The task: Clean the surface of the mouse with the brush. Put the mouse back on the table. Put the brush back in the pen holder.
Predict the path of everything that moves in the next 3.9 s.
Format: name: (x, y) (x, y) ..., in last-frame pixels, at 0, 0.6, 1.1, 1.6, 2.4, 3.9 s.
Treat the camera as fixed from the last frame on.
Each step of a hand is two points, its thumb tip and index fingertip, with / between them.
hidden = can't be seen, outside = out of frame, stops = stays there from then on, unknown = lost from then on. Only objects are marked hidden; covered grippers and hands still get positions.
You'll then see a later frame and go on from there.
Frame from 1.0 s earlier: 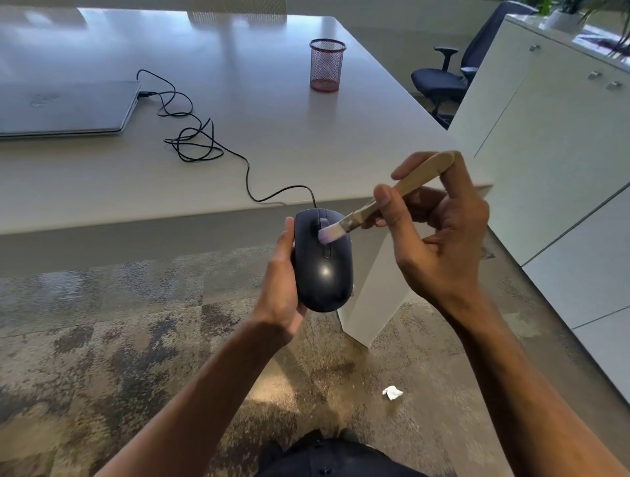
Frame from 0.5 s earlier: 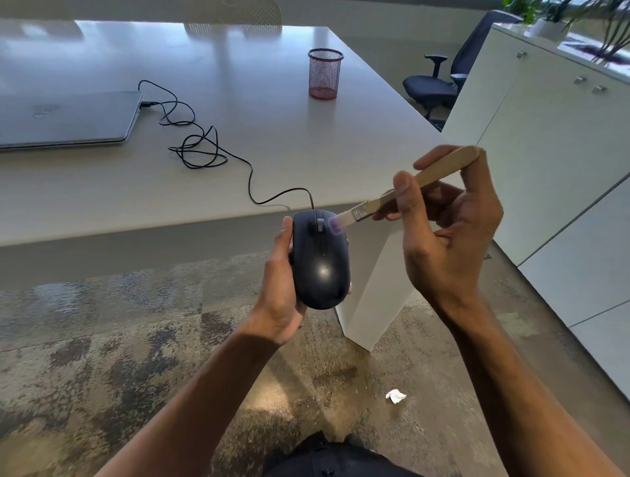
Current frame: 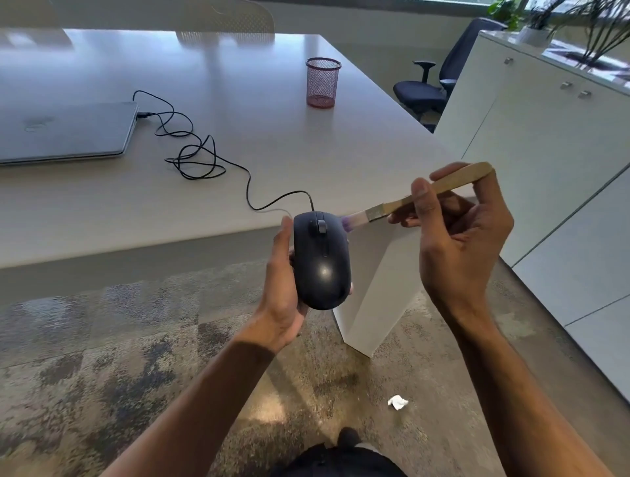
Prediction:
black wired computer mouse: (321, 261) (323, 175) (326, 142) (321, 135) (319, 141) (320, 141)
wooden-handled brush: (416, 198) (416, 127) (405, 98) (400, 92) (392, 86) (352, 32)
left hand: (287, 224)/(345, 230) (301, 146)/(315, 156) (308, 115)/(317, 125) (307, 109)/(316, 119) (305, 116)/(304, 134) (297, 144)/(293, 134)
right hand: (423, 177)/(439, 171) (423, 110)/(431, 108) (410, 83)/(416, 81) (404, 78)/(411, 77) (396, 72)/(403, 70) (348, 22)/(353, 29)

